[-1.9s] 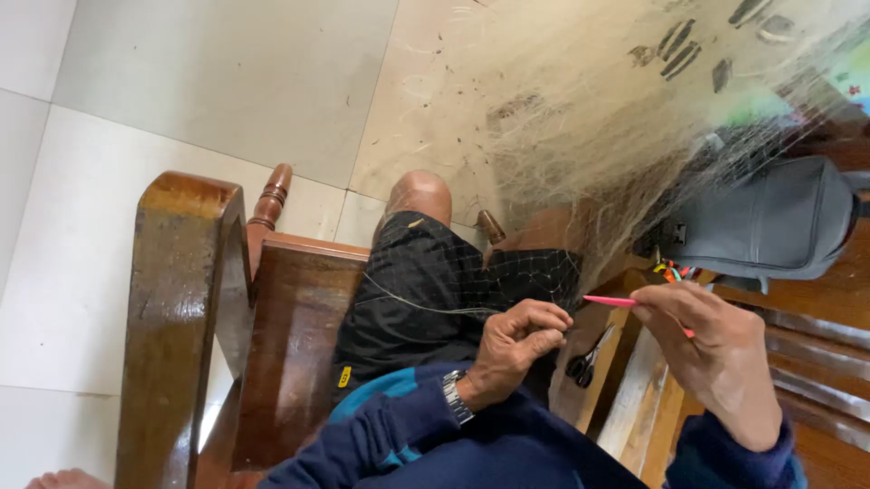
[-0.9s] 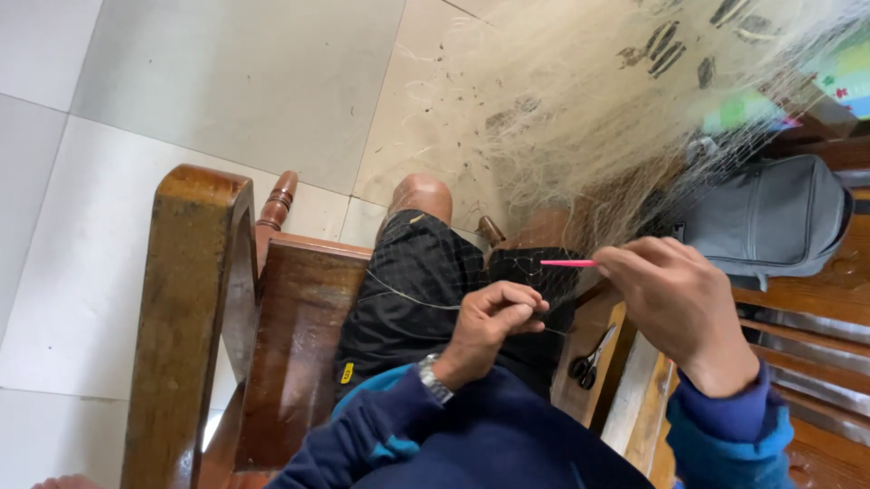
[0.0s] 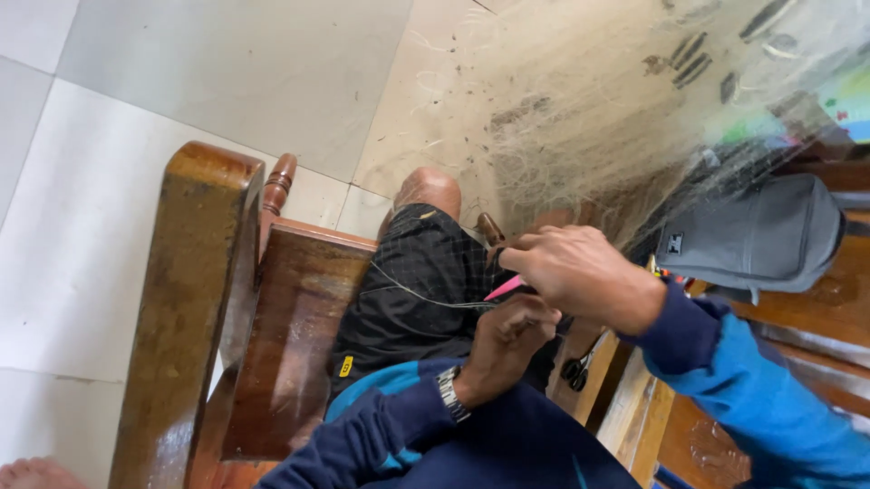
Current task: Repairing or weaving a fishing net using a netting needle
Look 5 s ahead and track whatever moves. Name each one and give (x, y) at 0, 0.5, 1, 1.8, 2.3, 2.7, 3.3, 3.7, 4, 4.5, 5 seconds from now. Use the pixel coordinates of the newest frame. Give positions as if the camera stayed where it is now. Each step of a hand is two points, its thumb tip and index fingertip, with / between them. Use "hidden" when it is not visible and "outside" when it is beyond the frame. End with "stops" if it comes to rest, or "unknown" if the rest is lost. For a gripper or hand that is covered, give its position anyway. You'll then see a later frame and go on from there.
pink netting needle: (514, 284) (545, 281) (362, 406) (388, 369) (417, 373) (431, 371) (421, 365) (404, 388) (401, 384) (378, 395) (333, 380)
translucent fishing net: (612, 129) (617, 135) (624, 138) (638, 140) (635, 143) (640, 151) (634, 138) (643, 135) (645, 133) (636, 136) (628, 141)
left hand: (553, 321)/(558, 319) (548, 328)/(549, 330) (511, 305)/(515, 305) (480, 275)/(477, 280) (477, 267)/(472, 271) (526, 297)/(526, 299) (502, 287)/(499, 289) (494, 282)/(492, 286) (493, 277)/(490, 282) (496, 291)/(496, 288) (492, 294)/(493, 290)
right hand: (520, 287)/(519, 274) (560, 284)/(561, 284) (404, 385)/(376, 390) (419, 356)/(394, 358) (440, 358)/(431, 357) (452, 356)/(440, 359) (445, 343)/(427, 346) (429, 364)/(417, 370) (422, 362)/(413, 369) (405, 373)/(388, 376) (362, 371)/(350, 368)

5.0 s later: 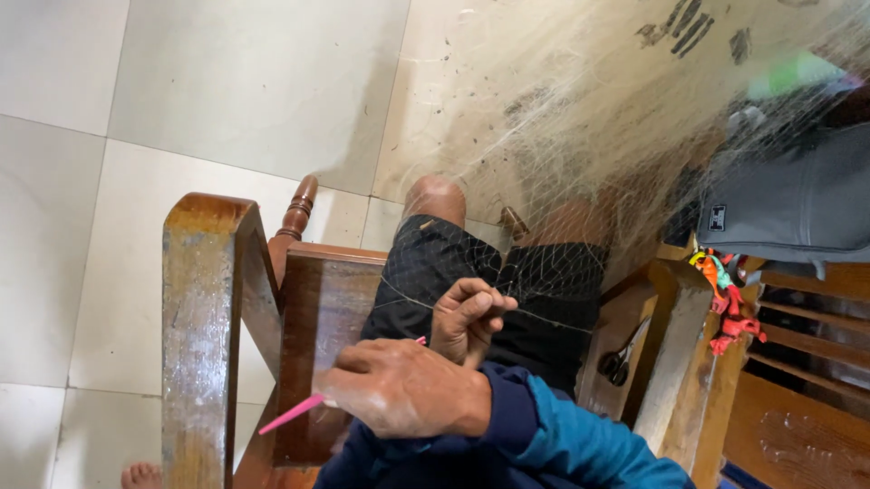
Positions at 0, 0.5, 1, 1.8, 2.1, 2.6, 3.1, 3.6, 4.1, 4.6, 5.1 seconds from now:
pink netting needle: (310, 403) (282, 360) (293, 380) (318, 430) (528, 244) (533, 297) (508, 279) (500, 246) outside outside (351, 465)
translucent fishing net: (612, 122) (613, 121) (615, 127) (588, 122) (610, 114) (608, 109) (612, 109) (618, 116) (623, 126) (613, 130) (598, 121)
left hand: (488, 298)/(488, 293) (491, 300)/(494, 292) (501, 306)/(503, 307) (498, 293)/(500, 294) (503, 300)/(501, 304) (501, 296)/(500, 298) (516, 294)/(513, 296) (524, 291)/(521, 297) (516, 315)/(515, 317) (513, 316)/(511, 311) (510, 294)/(512, 297)
right hand: (339, 392)/(326, 390) (318, 339)/(301, 349) (327, 359)/(309, 366) (334, 407)/(335, 401) (547, 244)/(534, 241) (557, 300)/(550, 290) (539, 295)/(527, 274) (507, 252)/(504, 253) (424, 487)/(413, 484) (369, 472)/(360, 472) (365, 444)/(364, 442)

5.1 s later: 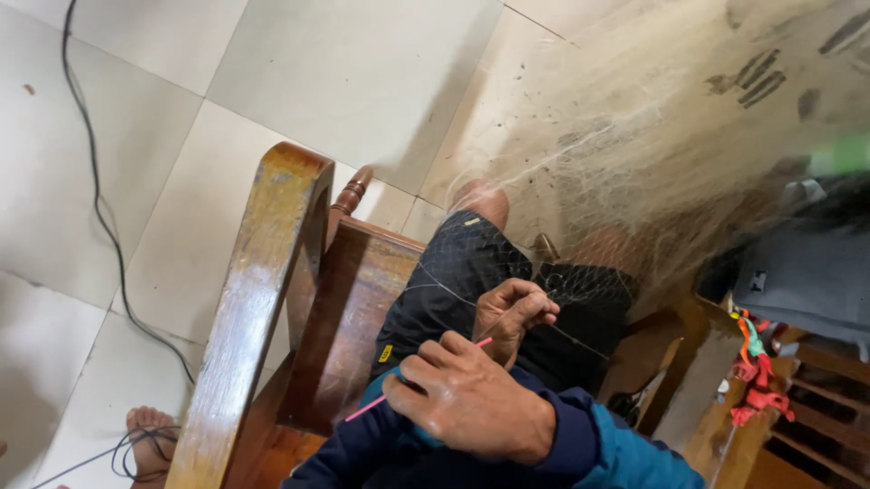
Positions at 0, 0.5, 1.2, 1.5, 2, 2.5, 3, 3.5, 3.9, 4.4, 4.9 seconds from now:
pink netting needle: (378, 401) (580, 274) (528, 274) (472, 325) (407, 458) (404, 452) (403, 441) (481, 358) (588, 319) (603, 320) (868, 306)
translucent fishing net: (659, 149) (675, 148) (677, 151) (666, 145) (669, 148) (689, 147) (695, 143) (689, 146) (692, 151) (699, 156) (685, 143)
left hand: (543, 297)/(544, 301) (530, 283)/(538, 294) (528, 292)/(525, 299) (517, 292)/(522, 294) (534, 289)/(540, 302) (537, 295)/(527, 291) (523, 276)/(505, 277) (528, 281)/(535, 287) (545, 281)/(534, 300) (545, 281)/(534, 307) (573, 323)/(561, 324)
right hand: (393, 385)/(392, 384) (599, 269)/(589, 271) (543, 282)/(541, 273) (517, 301)/(515, 302) (445, 435)/(415, 435) (435, 440)/(401, 434) (420, 435)/(396, 427) (510, 352)/(500, 334) (603, 334)/(592, 322) (602, 327)/(607, 329) outside

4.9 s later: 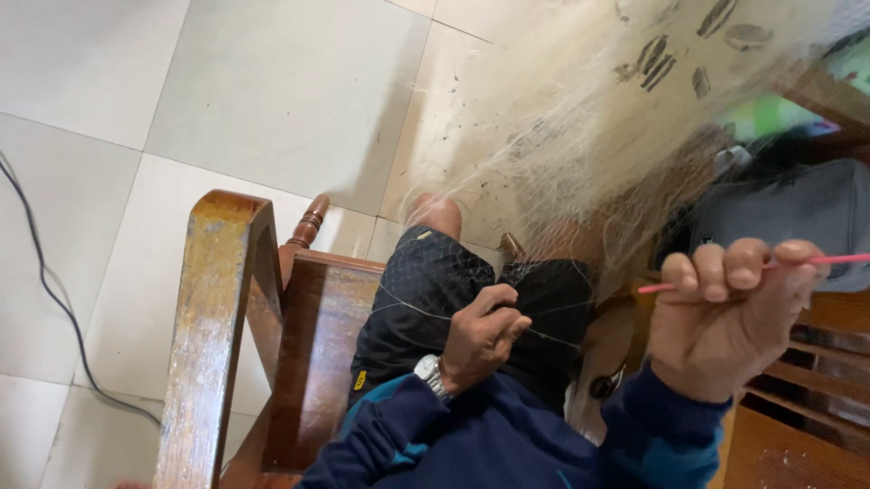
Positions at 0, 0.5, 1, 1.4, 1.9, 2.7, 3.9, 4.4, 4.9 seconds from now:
pink netting needle: (761, 268) (712, 240) (629, 248) (540, 258) (490, 291) (476, 307) (273, 359) (258, 388) (250, 385)
translucent fishing net: (598, 136) (572, 129) (574, 130) (576, 135) (574, 134) (573, 139) (586, 145) stops
left hand: (525, 320)/(517, 323) (519, 312)/(505, 324) (510, 309)/(505, 312) (520, 322)/(519, 322) (519, 331)/(523, 330) (524, 341)/(526, 342) (467, 299)/(473, 290) (472, 294)/(475, 287) (482, 294)/(483, 288)
right hand: (786, 280)/(778, 260) (730, 239)/(724, 220) (639, 273)/(613, 247) (566, 254)/(562, 255) (497, 276)/(500, 273) (487, 301)/(497, 302) (291, 348)/(287, 346) (277, 371)/(277, 374) (279, 363)/(268, 368)

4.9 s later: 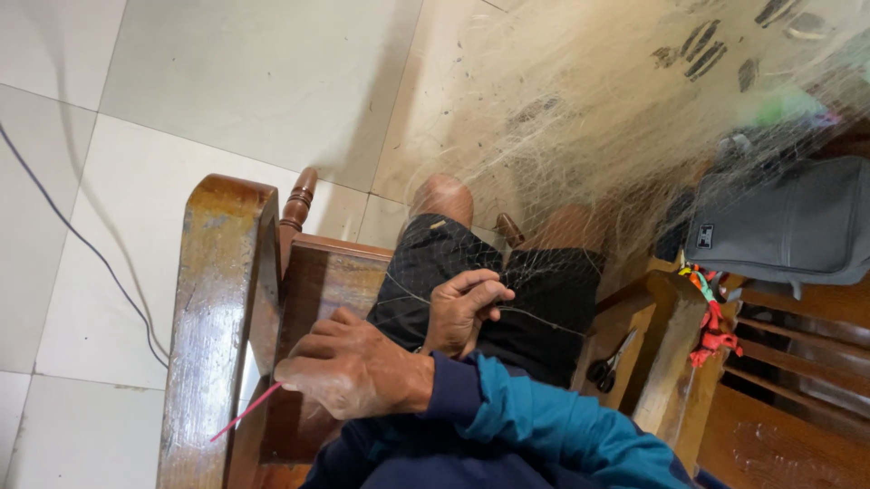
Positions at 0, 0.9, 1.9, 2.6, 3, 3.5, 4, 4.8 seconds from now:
pink netting needle: (264, 397) (250, 412) (512, 221) (527, 298) (529, 295) (509, 276) (499, 256) outside
left hand: (499, 285)/(499, 279) (489, 278)/(493, 289) (494, 287)/(494, 289) (492, 287)/(488, 290) (499, 287)/(495, 287) (506, 284)/(506, 286) (518, 279)/(514, 288) (501, 298)/(503, 300)
right hand: (295, 371)/(282, 376) (273, 422)/(267, 390) (523, 235)/(517, 226) (548, 306)/(545, 297) (549, 309)/(546, 298) (538, 298)/(529, 281) (503, 267)/(503, 264) outside/(333, 486)

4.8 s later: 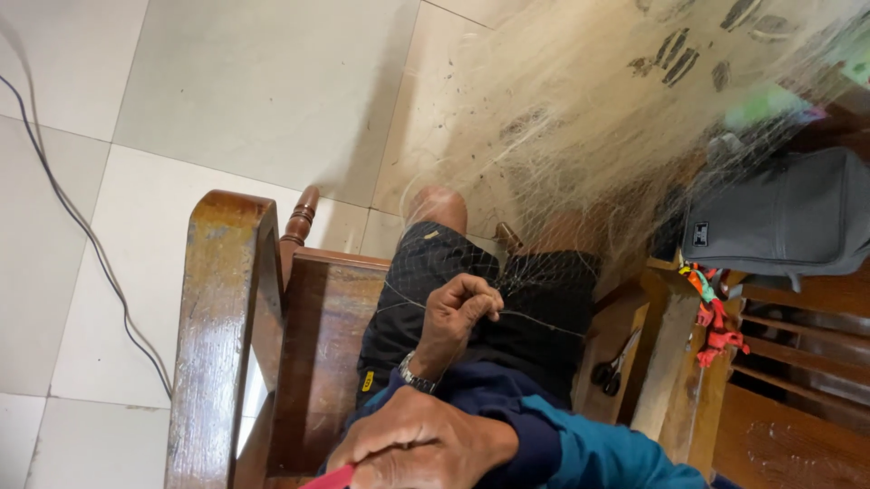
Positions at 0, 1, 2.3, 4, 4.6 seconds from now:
pink netting needle: (336, 480) (308, 409) (527, 262) (384, 443) hidden
left hand: (490, 295)/(492, 298) (480, 297)/(484, 292) (487, 273)/(495, 286) (486, 273)/(497, 284) (481, 278)/(496, 291)
right hand: (355, 473)/(324, 471) (329, 419)/(299, 424) (559, 258)/(538, 253) (416, 416)/(399, 416) outside

